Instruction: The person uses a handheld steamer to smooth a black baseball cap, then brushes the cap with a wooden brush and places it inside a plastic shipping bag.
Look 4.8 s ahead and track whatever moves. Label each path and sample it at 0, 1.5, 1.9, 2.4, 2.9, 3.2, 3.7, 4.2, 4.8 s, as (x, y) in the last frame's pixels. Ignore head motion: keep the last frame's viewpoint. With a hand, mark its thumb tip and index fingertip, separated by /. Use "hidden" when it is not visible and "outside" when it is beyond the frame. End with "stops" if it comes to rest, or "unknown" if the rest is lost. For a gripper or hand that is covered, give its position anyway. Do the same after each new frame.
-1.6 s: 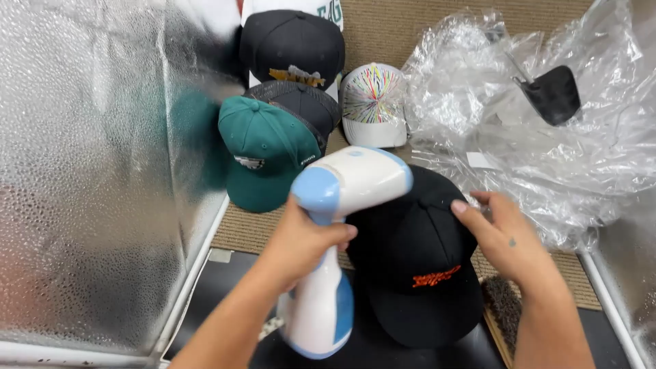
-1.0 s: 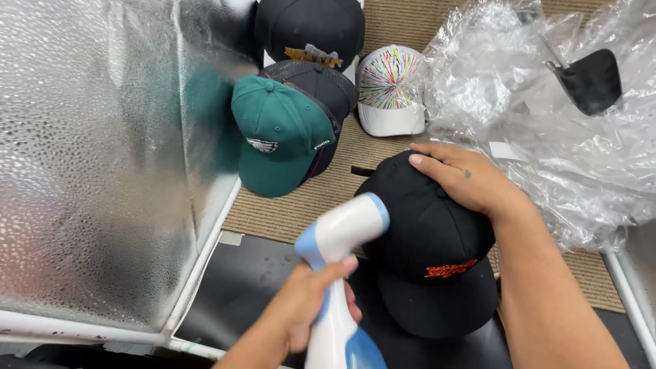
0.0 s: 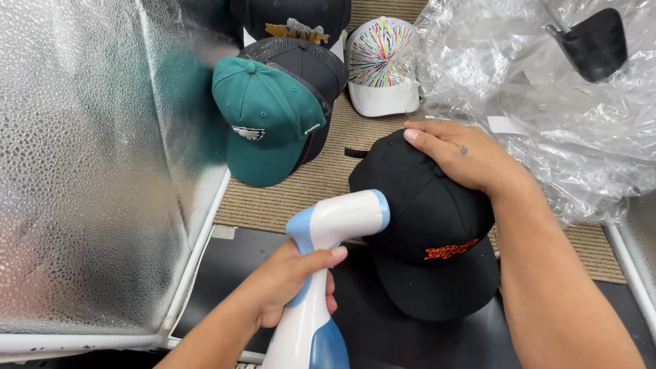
white and blue handheld steamer: (313, 282) (318, 264) (320, 270) (297, 215) (286, 191) (290, 182) (301, 155) (292, 183) (342, 207)
black cap with orange lettering: (428, 225) (429, 224) (428, 225) (433, 224) (440, 221) (439, 229) (441, 230) (440, 228) (421, 199)
left hand: (343, 252)/(336, 245) (339, 228)/(332, 259) (346, 252)/(339, 263) (327, 220)/(305, 182) (336, 198)/(335, 163) (338, 173)/(349, 147) (343, 156)/(361, 134) (336, 181)/(347, 150) (420, 198)/(426, 172)
right hand: (409, 133)/(404, 129) (409, 133)/(403, 130) (408, 134)/(402, 131) (413, 124)/(406, 133) (419, 125)/(427, 153) (421, 128)/(414, 148) (426, 127)/(435, 151) stops

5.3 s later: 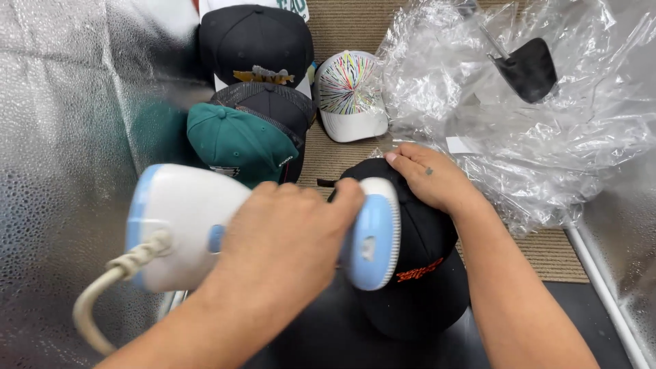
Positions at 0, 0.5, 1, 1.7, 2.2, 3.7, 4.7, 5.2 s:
white and blue handheld steamer: (269, 234) (244, 256) (286, 239) (297, 142) (290, 145) (502, 277) (504, 276) (447, 264)
black cap with orange lettering: (415, 248) (406, 248) (418, 249) (397, 249) (394, 246) (374, 274) (356, 241) (349, 200)
left hand: (318, 230)/(342, 192) (275, 259)/(280, 222) (322, 239)/(339, 203) (330, 165)/(326, 147) (321, 163)/(319, 145) (516, 345)/(439, 221) (380, 255)/(355, 187) (440, 279)/(405, 217)
right hand: (389, 155)/(407, 175) (392, 155)/(405, 175) (392, 157)/(392, 175) (407, 223)/(451, 166) (409, 223)/(465, 163) (499, 318)/(495, 229) (516, 253)/(508, 238) (466, 258)/(462, 228)

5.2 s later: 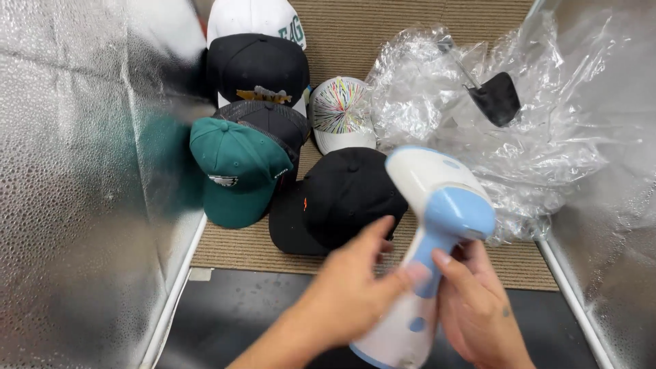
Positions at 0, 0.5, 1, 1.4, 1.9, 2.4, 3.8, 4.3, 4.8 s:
white and blue handheld steamer: (425, 261) (326, 253) (319, 249) (308, 252) (297, 292) (295, 298) (289, 290) (267, 235) (315, 208)
black cap with orange lettering: (338, 203) (338, 203) (370, 211) (377, 225) (370, 223) (368, 220) (374, 219) (384, 229) (380, 251)
left hand: (417, 270)/(388, 220) (349, 244)/(332, 224) (334, 232)/(325, 224) (327, 231)/(308, 212) (309, 262)/(307, 285) (309, 267)/(306, 297) (310, 269)/(306, 287) (305, 242)/(288, 191) (367, 207)/(352, 180)
right hand: (441, 255)/(438, 230) (399, 163)/(397, 146) (394, 166)/(398, 156) (395, 178)/(410, 182) (365, 169)/(366, 172) (363, 170)/(364, 170) (366, 162)/(367, 169) (375, 159)/(372, 164) (377, 157)/(371, 159)

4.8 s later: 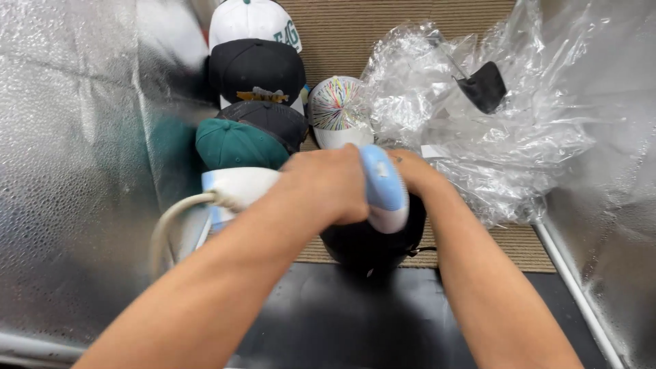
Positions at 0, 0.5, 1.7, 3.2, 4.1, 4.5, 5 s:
white and blue handheld steamer: (308, 195) (251, 249) (257, 251) (286, 209) (277, 152) (278, 156) (231, 189)
black cap with orange lettering: (371, 234) (376, 211) (370, 211) (392, 214) (367, 215) stops
left hand: (354, 191)/(342, 168) (277, 261)/(279, 236) (275, 257)/(278, 245) (328, 214)/(329, 179) (307, 178)/(305, 155) (310, 167)/(302, 146) (244, 188)/(207, 170)

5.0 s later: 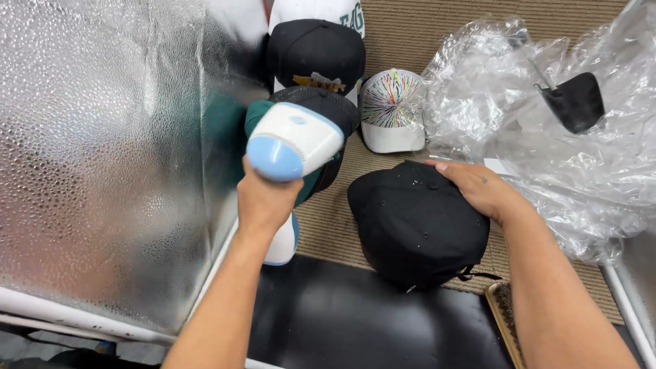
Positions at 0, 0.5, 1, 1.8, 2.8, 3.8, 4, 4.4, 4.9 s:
white and blue handheld steamer: (279, 179) (241, 189) stops
black cap with orange lettering: (418, 223) (418, 223) (416, 222) (401, 228) (406, 219) (411, 240) (411, 245) (411, 253) (410, 259)
wooden brush: (504, 323) (504, 323) (525, 337) (427, 171) (521, 244) (492, 215) (490, 191) (407, 140) (378, 203)
left hand: (294, 181)/(258, 156) (260, 187)/(237, 186) (268, 200)/(236, 194) (361, 223)/(361, 215) (330, 228)/(320, 223) (395, 299)/(395, 294) (393, 301)/(393, 289) (392, 309)/(390, 295) (392, 316)/(381, 292)
right hand: (437, 160)/(426, 163) (470, 163)/(459, 170) (488, 311)/(509, 293) (424, 196)/(426, 192) (517, 263)/(526, 236) (503, 226)/(491, 201) (501, 216)/(513, 173) (407, 152)/(410, 134) (373, 222)/(353, 207)

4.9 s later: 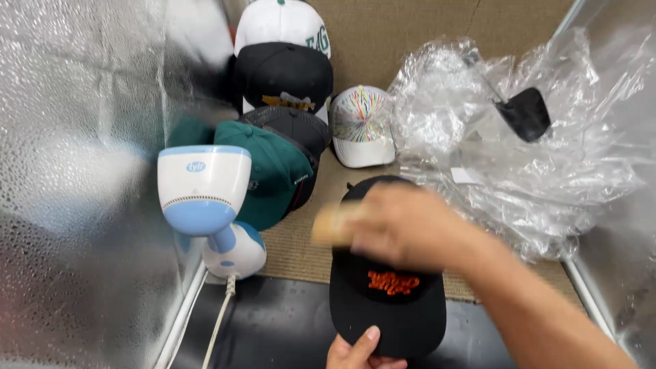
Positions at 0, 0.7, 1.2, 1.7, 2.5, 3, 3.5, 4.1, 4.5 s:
wooden brush: (351, 225) (408, 181) (420, 180) (369, 219) (456, 257) (446, 183) (378, 202) (444, 182) (445, 196)
right hand: (348, 240)/(327, 225) (417, 191)/(413, 176) (427, 195)/(427, 179) (392, 224)/(383, 202) (465, 273)/(467, 248) (439, 204)/(446, 198) (401, 206)/(391, 189) (447, 190)/(445, 175) (461, 204)/(455, 189)

